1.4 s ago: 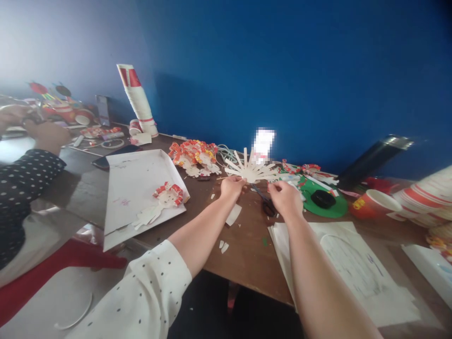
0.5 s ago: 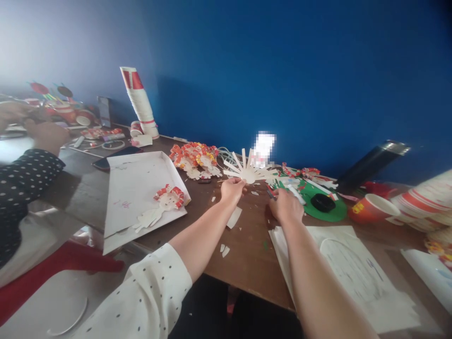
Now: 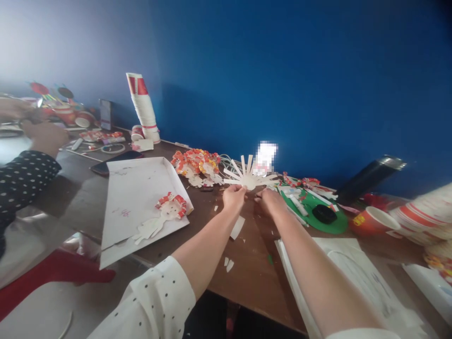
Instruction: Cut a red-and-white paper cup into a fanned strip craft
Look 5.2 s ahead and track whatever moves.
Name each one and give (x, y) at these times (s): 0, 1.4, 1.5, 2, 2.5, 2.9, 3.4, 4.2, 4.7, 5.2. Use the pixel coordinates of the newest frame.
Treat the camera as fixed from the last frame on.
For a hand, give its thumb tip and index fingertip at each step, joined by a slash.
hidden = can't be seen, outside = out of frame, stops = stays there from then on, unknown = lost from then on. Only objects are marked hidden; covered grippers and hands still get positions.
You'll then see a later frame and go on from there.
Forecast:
paper cup cut into fanned strips: (249, 181) (253, 198) (254, 199) (258, 201) (256, 201) (255, 200) (255, 202) (254, 202) (256, 203) (257, 204)
left hand: (245, 187)/(246, 189) (251, 204)/(245, 202) (251, 204)/(244, 205) (250, 213)/(250, 217) (251, 216)/(252, 211) (249, 214)/(252, 204) (249, 213)/(250, 200) (248, 213)/(250, 202) (261, 215)/(248, 200) (261, 214)/(254, 214)
right hand: (256, 198)/(255, 197) (258, 210)/(255, 204) (258, 211)/(255, 207) (257, 216)/(255, 214) (259, 216)/(254, 206) (260, 214)/(256, 202) (260, 214)/(258, 201) (256, 212)/(254, 201) (288, 201)/(286, 194) (291, 200)/(287, 194)

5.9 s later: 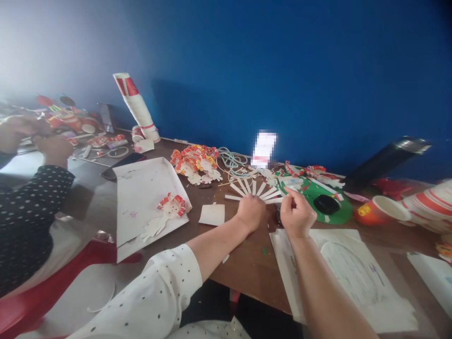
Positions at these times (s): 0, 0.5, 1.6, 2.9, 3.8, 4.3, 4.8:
left hand: (261, 207)/(258, 207) (245, 195)/(245, 193) (252, 210)/(255, 203) (253, 217)/(253, 206) (244, 197)/(246, 199) (235, 188)/(237, 189) (244, 200)/(242, 200)
right hand: (291, 194)/(286, 188) (290, 194)/(299, 184) (265, 201)/(260, 196) (252, 200)/(249, 197) (254, 200)/(255, 201) (261, 198)/(261, 196) (257, 203)/(258, 205)

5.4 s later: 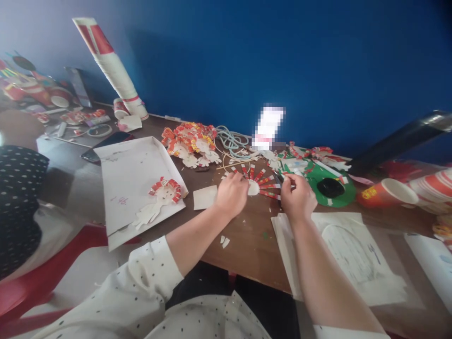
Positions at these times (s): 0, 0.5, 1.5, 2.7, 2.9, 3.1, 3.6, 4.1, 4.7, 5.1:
paper cup cut into fanned strips: (253, 186) (251, 183) (251, 184) (251, 183) (251, 183) (251, 183) (254, 184) (252, 181) (250, 171) (257, 161)
black pen: hidden (290, 185) (290, 185) (289, 178) (299, 167) (300, 166) (296, 169) (312, 169) (312, 168) (295, 176)
left hand: (248, 185)/(245, 189) (251, 202)/(252, 202) (252, 206)/(252, 203) (266, 216)/(262, 219) (251, 198)/(252, 200) (249, 189)/(248, 189) (261, 193)/(254, 179) (254, 197)/(260, 198) (245, 175)/(243, 175) (252, 168)/(247, 170)
right hand: (287, 178)/(285, 174) (309, 180)/(308, 178) (297, 185)/(297, 184) (292, 183)/(293, 184) (298, 177)/(302, 173) (297, 176)/(308, 165) (292, 176)/(302, 164) (304, 176)/(319, 165) (305, 175)/(321, 164) (290, 180)/(297, 173)

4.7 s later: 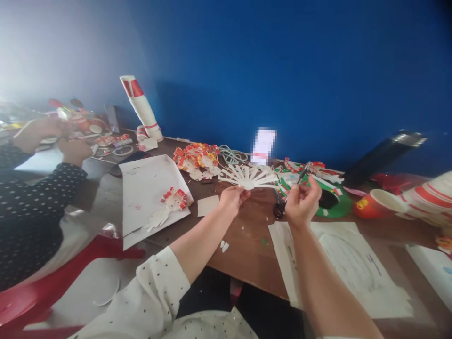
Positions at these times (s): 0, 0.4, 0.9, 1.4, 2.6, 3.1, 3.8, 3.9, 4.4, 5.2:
paper cup cut into fanned strips: (248, 183) (253, 174) (248, 173) (249, 174) (265, 178) (266, 180) (262, 179) (265, 180) (267, 183) (262, 184)
black pen: (300, 179) (289, 188) (290, 197) (287, 192) hidden hidden hidden hidden hidden hidden
left hand: (243, 186)/(241, 186) (249, 179)/(245, 181) (246, 175)/(242, 180) (248, 177)/(244, 182) (259, 183)/(257, 185) (259, 183)/(256, 186) (257, 181)/(255, 186) (259, 183)/(256, 187) (263, 186)/(259, 191) (260, 183)/(257, 188)
right hand: (294, 185)/(309, 176) (285, 191)/(292, 185) (285, 195)/(288, 191) (283, 190)/(285, 188) (261, 186)/(264, 191) (260, 186)/(261, 192) (264, 184)/(264, 187) (263, 184)/(263, 186) (264, 180)/(260, 183) (260, 183)/(260, 182)

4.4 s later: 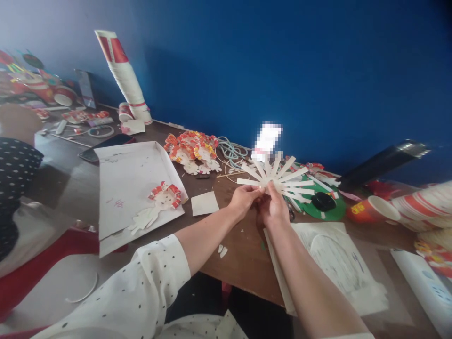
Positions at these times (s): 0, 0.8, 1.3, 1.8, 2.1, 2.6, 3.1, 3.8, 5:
paper cup cut into fanned strips: (271, 184) (265, 184) (262, 181) (263, 182) (262, 183) (264, 183) (263, 181) (268, 183) (265, 179)

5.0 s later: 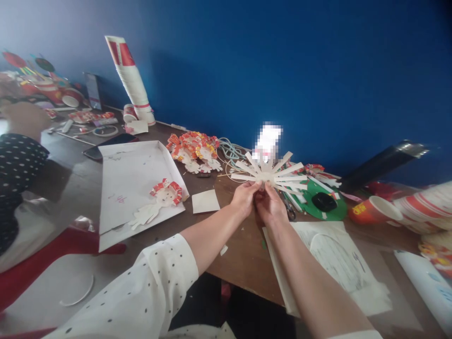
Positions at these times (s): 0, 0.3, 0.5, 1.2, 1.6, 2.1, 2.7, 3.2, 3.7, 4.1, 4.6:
paper cup cut into fanned strips: (266, 177) (265, 175) (265, 172) (265, 174) (267, 175) (260, 180) (263, 181) (271, 181) (257, 170) stops
left hand: (266, 180)/(259, 186) (264, 179)/(259, 181) (264, 178)/(261, 180) (262, 178)/(260, 181) (265, 180)/(261, 184) (261, 175)/(260, 178) (264, 177)/(262, 181) (267, 180)/(262, 186) (253, 172)/(247, 176) stops
right hand: (266, 181)/(267, 183) (265, 181)/(266, 181) (266, 180)/(265, 180) (264, 182)/(266, 183) (271, 178)/(269, 180) (263, 180)/(261, 178) (265, 181)/(265, 179) (272, 179)/(270, 178) (302, 194)/(300, 198) (283, 199)/(288, 202) (282, 197)/(285, 199)

